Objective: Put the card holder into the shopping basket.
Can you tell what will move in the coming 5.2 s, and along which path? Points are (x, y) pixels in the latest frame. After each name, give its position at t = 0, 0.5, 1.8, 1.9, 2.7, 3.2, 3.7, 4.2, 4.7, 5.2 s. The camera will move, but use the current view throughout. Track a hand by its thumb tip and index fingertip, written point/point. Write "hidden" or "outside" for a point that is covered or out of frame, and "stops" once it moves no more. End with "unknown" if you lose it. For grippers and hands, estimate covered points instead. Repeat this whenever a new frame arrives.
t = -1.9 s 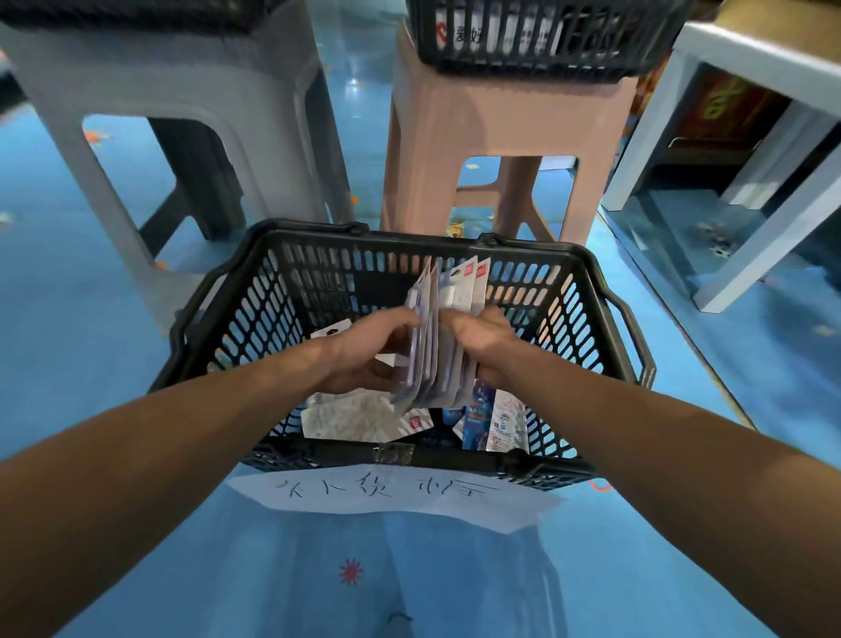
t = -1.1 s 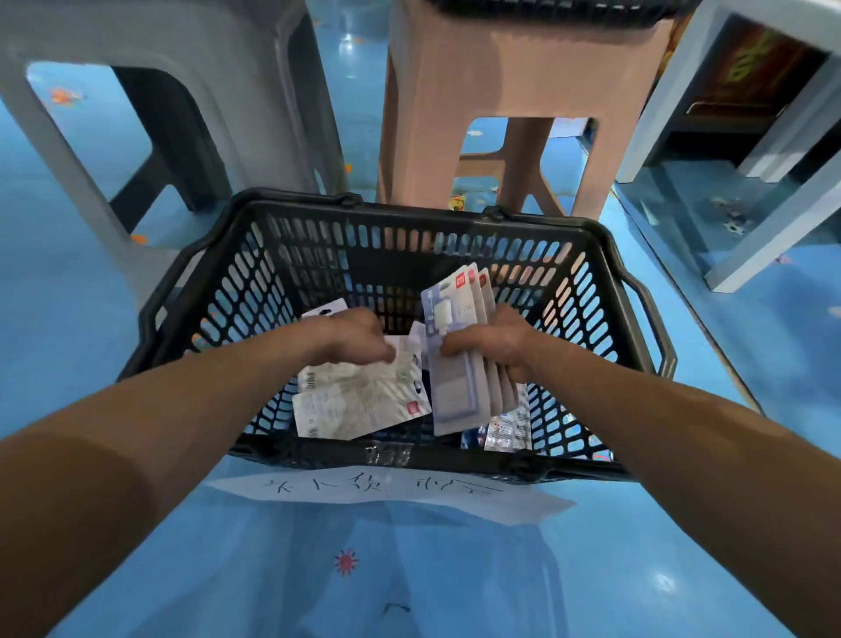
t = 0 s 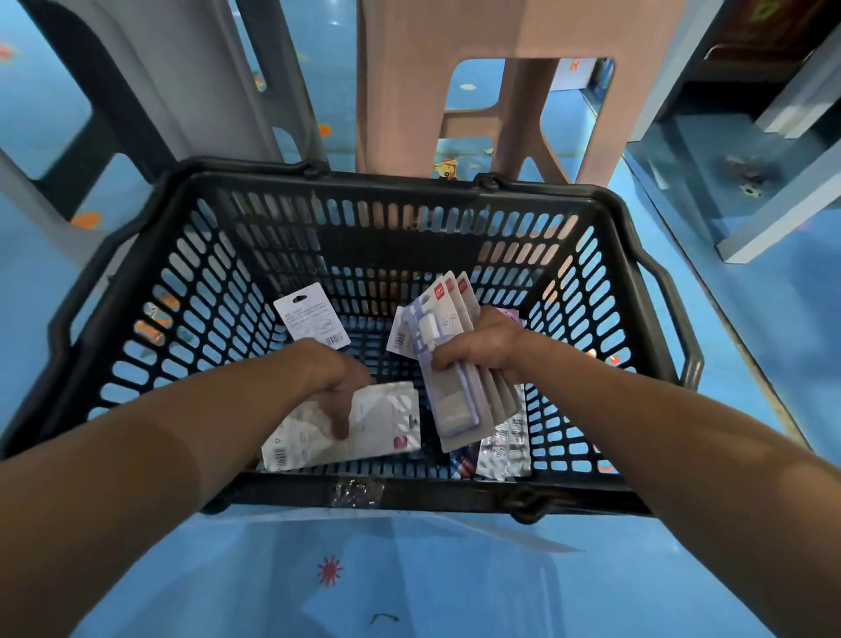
stack of packaged card holders: (456, 362) (455, 334) (408, 273) (408, 270) (373, 230) hidden hidden hidden outside outside
white card holder packs: (347, 425) (366, 351) hidden hidden hidden hidden hidden hidden hidden hidden
left hand: (343, 437)/(354, 395) (384, 340)/(387, 325) (388, 266)/(431, 256) (385, 265)/(423, 256) (362, 186)/(397, 218) unknown
right hand: (429, 365)/(458, 331) (423, 336)/(474, 298) (388, 219)/(438, 227) (388, 221)/(431, 229) (357, 112)/(353, 200) unknown

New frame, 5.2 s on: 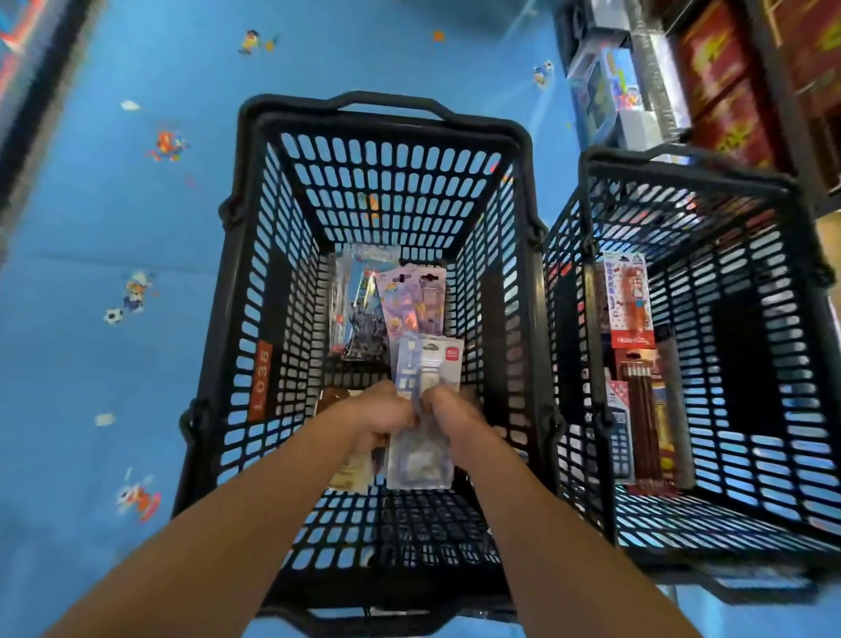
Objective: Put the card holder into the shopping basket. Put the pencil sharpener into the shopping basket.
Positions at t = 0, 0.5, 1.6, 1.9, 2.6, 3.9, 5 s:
stack of packaged card holders: (424, 412) (420, 413) (450, 432) (450, 432) hidden hidden hidden
long pink ruler packs: (524, 531) (524, 531) (524, 531) (524, 531) (527, 517) (490, 493) (465, 477)
left hand: (418, 426)/(434, 412) (406, 425)/(416, 413) outside outside (518, 554)/(509, 530) (507, 521)/(503, 508) (480, 498)/(476, 502)
right hand: (422, 410)/(423, 395) (417, 421)/(422, 403) outside outside (518, 553)/(536, 538) (498, 500)/(495, 494) (508, 513)/(512, 499)

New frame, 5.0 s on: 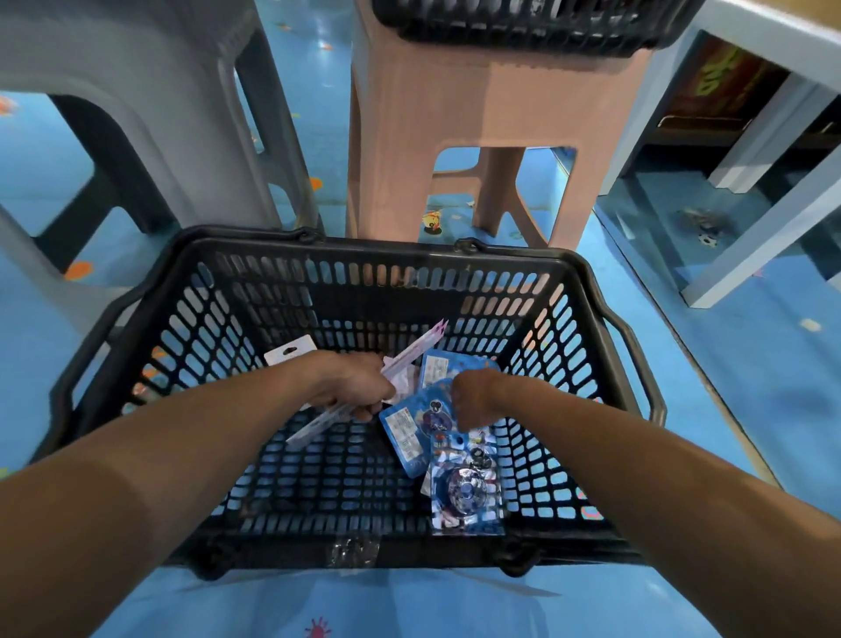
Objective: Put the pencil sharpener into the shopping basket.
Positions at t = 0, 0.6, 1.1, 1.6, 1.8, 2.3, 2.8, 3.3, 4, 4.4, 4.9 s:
long pink ruler packs: (372, 383) (383, 368) (340, 390) (331, 349) (322, 349) (345, 338) (360, 345) (348, 343) (342, 349) (351, 352) (352, 354)
blue pencil sharpener pack: (292, 354) (292, 354) (292, 354) (306, 377) (311, 386) (360, 372) (355, 387) (374, 357) (346, 365) (355, 368) (360, 369)
pink pencil sharpener pack: (399, 379) (399, 379) (399, 379) (395, 375) (407, 358) (418, 379) (401, 386) (373, 393) (339, 410) (348, 414) (356, 412)
bunch of blue toy packs: (449, 463) (449, 463) (449, 463) (449, 463) (449, 463) (449, 463) (449, 463) (449, 463) (476, 481) (458, 476) (469, 495)
left hand: (391, 388)/(384, 398) (387, 385)/(380, 382) (312, 402)/(330, 377) (323, 383)/(323, 360) (301, 390)/(307, 373) (335, 391)/(345, 362) (362, 373)/(378, 377) (380, 386)/(367, 362) (350, 387)/(337, 375) (358, 393)/(349, 377) (363, 397)/(354, 378)
right hand: (456, 423)/(462, 409) (459, 422)/(457, 385) (430, 440)/(406, 398) (391, 419)/(365, 386) (391, 401)/(390, 371) (433, 371)/(423, 343) (397, 363)/(381, 350) (434, 376)/(431, 369) (465, 457)/(449, 434) (451, 459)/(422, 398) (426, 494)/(408, 483)

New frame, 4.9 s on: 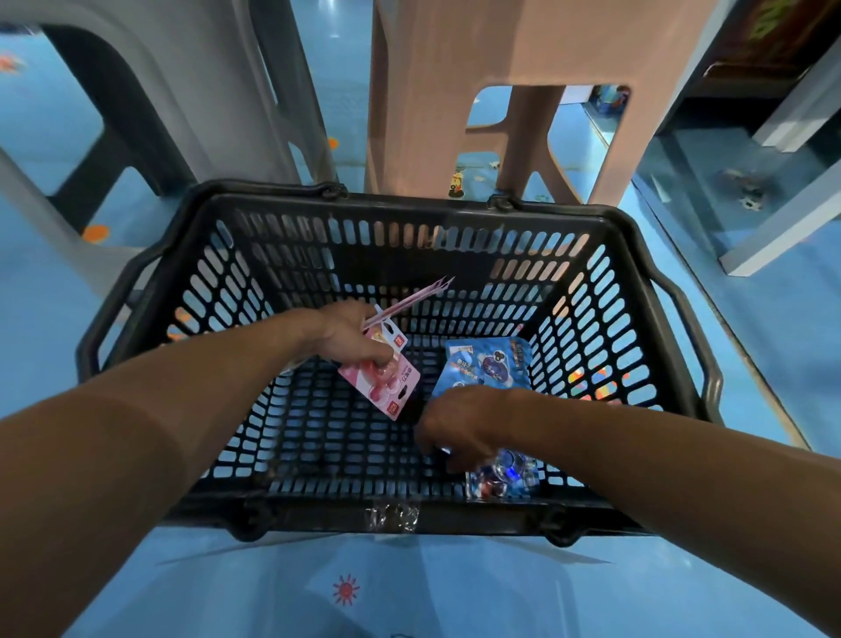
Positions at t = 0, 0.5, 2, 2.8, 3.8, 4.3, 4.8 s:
long pink ruler packs: (377, 318) (360, 306) (335, 257) (379, 261) hidden hidden hidden
blue pencil sharpener pack: (386, 334) (392, 318) (395, 293) hidden hidden hidden hidden
pink pencil sharpener pack: (381, 379) (385, 363) (405, 252) (428, 294) hidden hidden hidden
blue pencil sharpener pack: hidden hidden (493, 208) (424, 235) (545, 81) hidden outside
bunch of blue toy packs: (497, 463) (464, 421) stops
left hand: (388, 364)/(378, 344) (391, 350)/(387, 328) (399, 251)/(383, 245) (445, 231)/(433, 236) unknown
right hand: (453, 461)/(434, 450) (483, 406)/(473, 406) (544, 223)/(533, 205) (458, 254)/(462, 265) unknown

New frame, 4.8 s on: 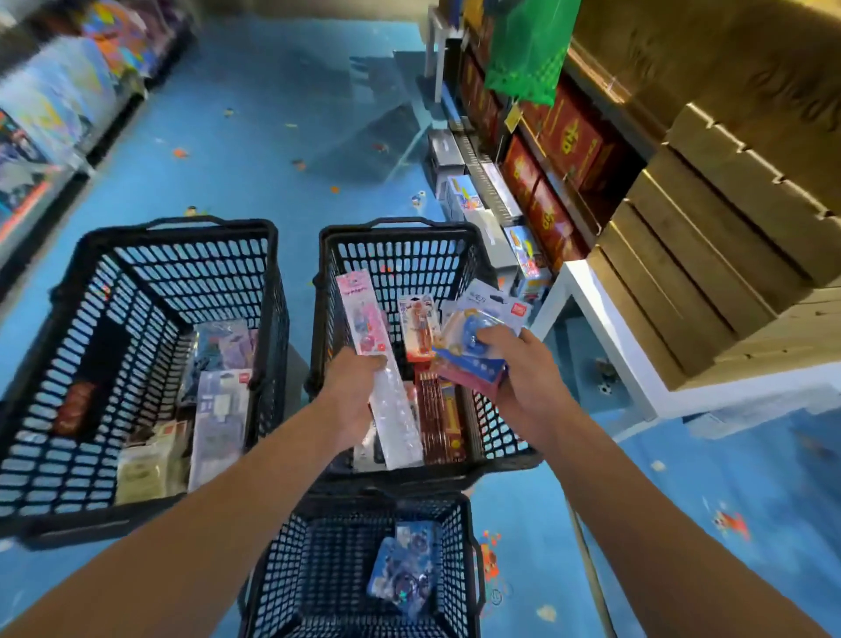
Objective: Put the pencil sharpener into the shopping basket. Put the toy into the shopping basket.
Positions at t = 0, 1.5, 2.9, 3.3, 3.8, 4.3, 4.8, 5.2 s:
long pink ruler packs: (378, 368) (432, 410) (432, 410) (432, 410) (432, 410) hidden hidden hidden
pink pencil sharpener pack: (467, 372) (388, 348) hidden hidden hidden hidden hidden hidden
blue pencil sharpener pack: (481, 329) (383, 334) (378, 332) (372, 335) (372, 335) hidden hidden hidden
left hand: (389, 362)/(387, 352) (358, 335)/(373, 341) (378, 346)/(369, 350) (379, 391)/(387, 386) (369, 615)/(364, 629) (379, 613)/(369, 608) (385, 565)/(378, 549) (388, 578)/(383, 576)
right hand: (474, 333)/(474, 324) (376, 330)/(377, 323) (394, 335)/(399, 322) (408, 366)/(414, 354) (381, 620)/(382, 618) (410, 609)/(412, 605) (411, 568)/(405, 535) (415, 579)/(417, 566)

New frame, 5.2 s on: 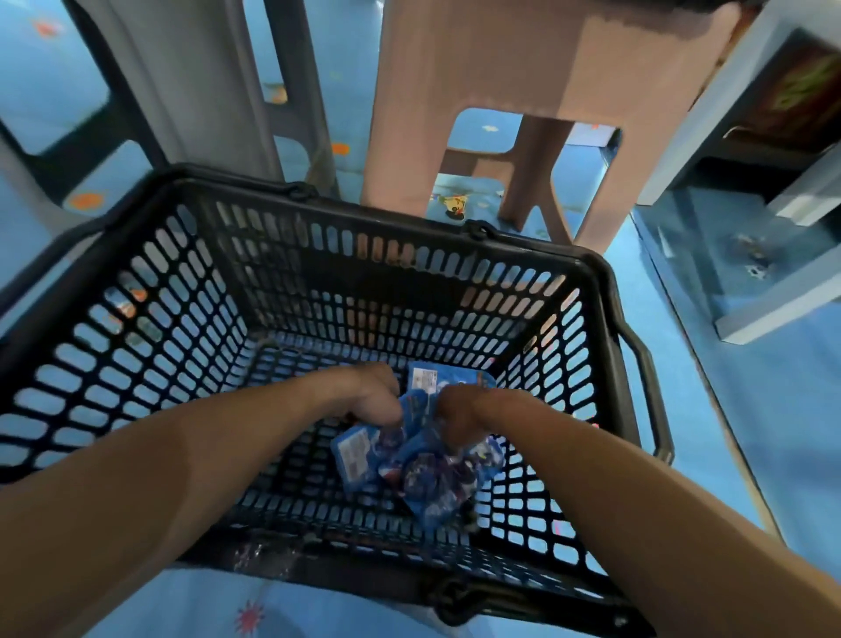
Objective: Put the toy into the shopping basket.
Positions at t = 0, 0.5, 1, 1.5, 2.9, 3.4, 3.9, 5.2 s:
bunch of blue toy packs: (418, 460) (394, 369) (395, 338) (395, 334) (341, 351) (342, 349) (341, 332) (354, 257)
blue toy pack: (444, 381) (444, 381) (444, 381) (444, 381) (438, 391) (455, 409) (475, 430) (372, 304)
left hand: (390, 429)/(382, 424) (404, 327)/(394, 333) (386, 328)/(378, 286) (396, 340)/(387, 337) (360, 351)/(349, 346) (360, 352)/(350, 345) (359, 333)/(350, 325) (367, 215)/(355, 235)
right hand: (444, 448)/(447, 431) (429, 356)/(428, 357) (421, 320)/(396, 312) (435, 337)/(419, 314) (405, 411)/(405, 381) (436, 410)/(424, 378) (450, 408)/(463, 402) (342, 244)/(382, 244)

